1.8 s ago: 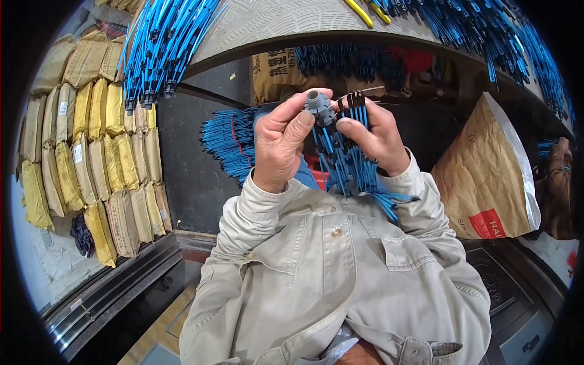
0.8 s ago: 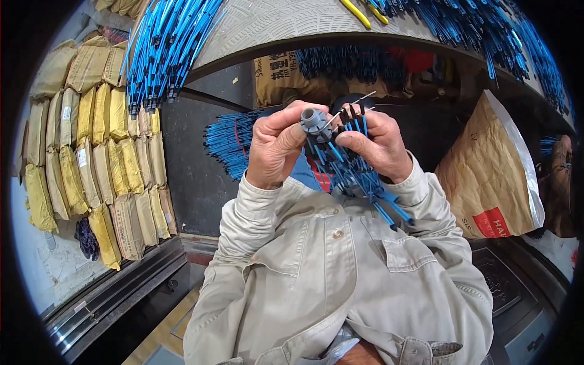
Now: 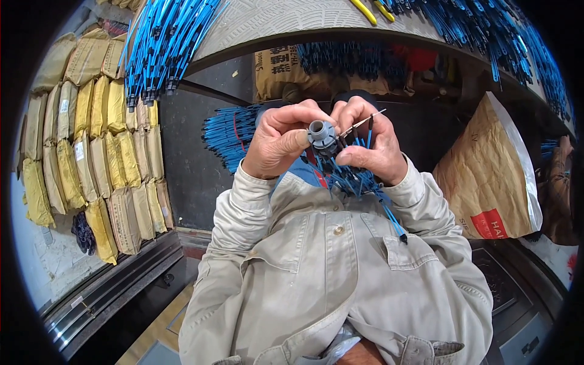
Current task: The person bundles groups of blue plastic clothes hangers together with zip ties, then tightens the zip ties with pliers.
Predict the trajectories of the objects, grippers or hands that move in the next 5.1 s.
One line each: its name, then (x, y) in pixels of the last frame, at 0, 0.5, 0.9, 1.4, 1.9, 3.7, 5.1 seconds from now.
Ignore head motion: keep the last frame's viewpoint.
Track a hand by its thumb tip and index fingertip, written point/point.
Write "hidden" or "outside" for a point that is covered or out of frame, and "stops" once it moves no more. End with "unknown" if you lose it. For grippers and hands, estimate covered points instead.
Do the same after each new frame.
bundle of blue plastic ribs with gray hub: (343, 173) (344, 176) (371, 145) (351, 133) (344, 130) (337, 132) (351, 146)
left hand: (311, 142)/(332, 121) (312, 151)/(331, 133) (353, 121)/(372, 81) (350, 89)/(353, 68) (328, 89)/(323, 68) (319, 102)/(313, 83) (336, 135)/(329, 102)
right hand: (339, 161)/(342, 135) (344, 159)/(342, 147) (368, 130)/(379, 121) (347, 101)/(362, 101) (341, 111)/(350, 99) (349, 121)/(335, 97) (355, 137)/(347, 128)

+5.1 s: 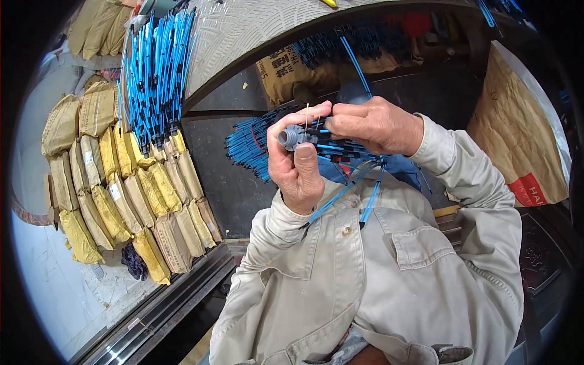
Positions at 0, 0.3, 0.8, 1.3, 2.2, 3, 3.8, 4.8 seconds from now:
bundle of blue plastic ribs with gray hub: (339, 150) (350, 160) (357, 155) (354, 181) (228, 196) (239, 162) (252, 191) (250, 191)
yellow-handled pliers: (328, 3) (328, 3) (328, 3) (328, 3) outside outside (286, 154) (290, 137)
left hand: (310, 149)/(302, 113) (333, 138)/(314, 123) (366, 149)/(348, 138) (377, 171)/(361, 162) (208, 184)/(195, 188) (243, 152)/(230, 150) (270, 178)/(239, 175) (265, 180)/(241, 178)
right hand: (350, 135)/(334, 130) (357, 144)/(346, 140) (376, 156)/(388, 155) (386, 148)/(387, 141) outside outside (310, 133)/(276, 120) (282, 113)/(258, 115)

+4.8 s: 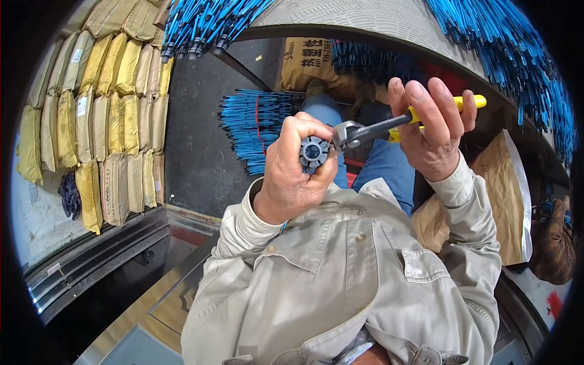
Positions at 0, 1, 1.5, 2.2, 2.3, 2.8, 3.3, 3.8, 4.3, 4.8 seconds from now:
bundle of blue plastic ribs with gray hub: (315, 153) (308, 145) (314, 180) (311, 170) (306, 164) (314, 159) (315, 153) (314, 151) (320, 157) (317, 140)
yellow-handled pliers: (397, 123) (377, 120) (387, 181) (393, 186) (388, 178) (391, 176) (381, 141) (379, 142) (388, 168) (365, 184)
left hand: (331, 149)/(324, 133) (329, 146)/(316, 119) (346, 197)/(352, 152) (337, 221)/(350, 164) (338, 215)/(348, 155) (342, 212)/(356, 152) (360, 182)/(350, 127) (356, 185)/(354, 128) (349, 200)/(361, 135) (322, 210)/(363, 129)
right hand: (389, 99)/(382, 87) (380, 100)/(371, 90) (421, 208)/(416, 185) (433, 184)/(391, 202) (426, 213)/(395, 152) (442, 209)/(401, 172) (413, 136)/(394, 117) (406, 137)/(396, 125) (416, 211)/(417, 181) (412, 190)/(402, 230)

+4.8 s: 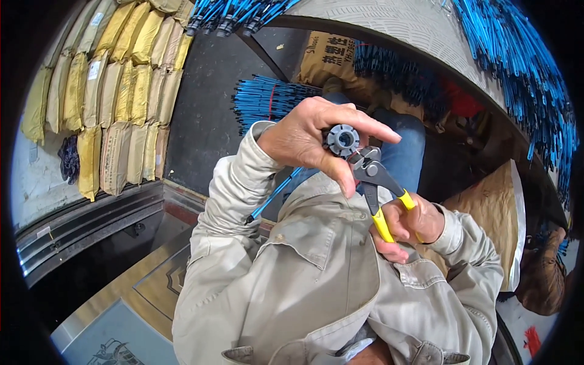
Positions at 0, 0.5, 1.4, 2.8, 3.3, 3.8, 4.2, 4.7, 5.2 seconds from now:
bundle of blue plastic ribs with gray hub: (341, 141) (369, 144) (329, 147) (327, 152) (309, 144) (307, 159) (309, 159) (315, 156) (316, 145)
yellow-handled pliers: (381, 192) (415, 127) (368, 112) (413, 140) (376, 140) (367, 173) (384, 174) (391, 171) (389, 145)
left hand: (336, 211)/(387, 137) (364, 214)/(413, 108) (345, 203)/(307, 87) (353, 164)/(346, 146) (344, 157)/(339, 132) (332, 214)/(345, 150) (332, 205)/(348, 151) (336, 205)/(346, 144) (349, 188)/(345, 128)
right hand: (424, 206)/(405, 242) (388, 145)/(384, 137) (344, 138)/(343, 116) (429, 111)/(419, 108) (395, 136)/(404, 122) (397, 221)/(389, 151) (435, 202)/(388, 190) (428, 222)/(402, 179) (420, 167)/(413, 135)

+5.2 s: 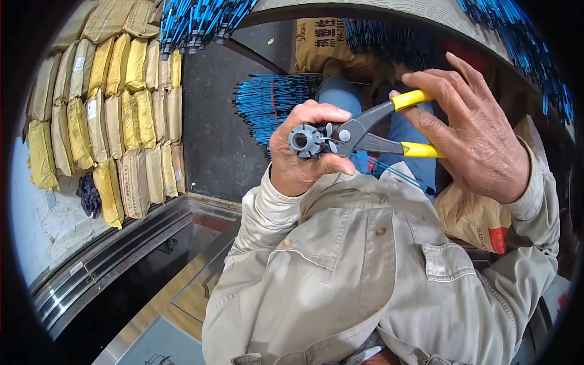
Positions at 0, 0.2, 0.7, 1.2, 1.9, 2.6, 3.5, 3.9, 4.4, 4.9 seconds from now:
bundle of blue plastic ribs with gray hub: (310, 141) (303, 139) (303, 129) (311, 147) (331, 139) (343, 141) (328, 137) (344, 153) (353, 159) (372, 151)
yellow-handled pliers: (383, 130) (380, 130) (381, 119) (382, 134) (402, 121) (416, 127) outside stops
left hand: (354, 180)/(339, 116) (350, 174)/(328, 114) (356, 165)/(332, 108) (341, 178)/(326, 125) (330, 165)/(334, 100) (362, 178)/(364, 120) (239, 114)/(261, 95) (276, 111)/(299, 111) (333, 152)/(339, 117) (361, 143)/(357, 148)
right hand: (431, 142)/(415, 110) (426, 147)/(413, 114) (417, 129)/(427, 113) (413, 168)/(419, 148) (431, 150)/(433, 135) (450, 149)/(452, 130) (339, 138)/(315, 97) (344, 181)/(331, 141) (350, 150)/(353, 141) (364, 135)/(371, 134)

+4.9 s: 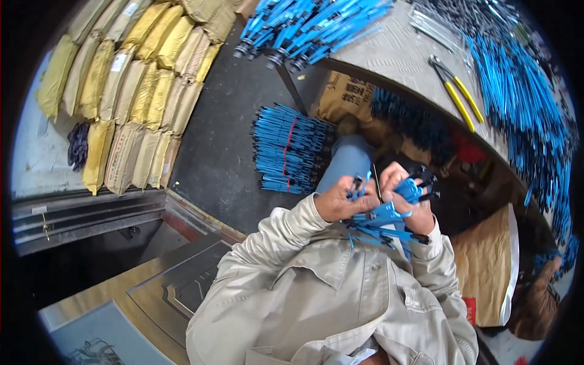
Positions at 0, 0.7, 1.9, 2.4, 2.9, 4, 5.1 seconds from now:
bundle of blue plastic ribs with gray hub: (383, 212) (372, 225) (355, 200) (339, 177) (378, 212) (339, 231) (389, 236)
gray plastic slotted tube: hidden hidden hidden hidden (414, 137) (345, 215) (392, 223)
left hand: (377, 203)/(370, 205) (368, 206)/(363, 217) (340, 205)/(358, 188) (332, 185)/(349, 171) (362, 224)/(380, 208) (339, 235)/(351, 215) (383, 234)/(389, 215)
right hand: (382, 197)/(387, 197) (377, 230)/(383, 214) (427, 37)/(423, 32) outside (425, 133)/(422, 97) (385, 215)/(363, 165) (398, 227)/(399, 211)

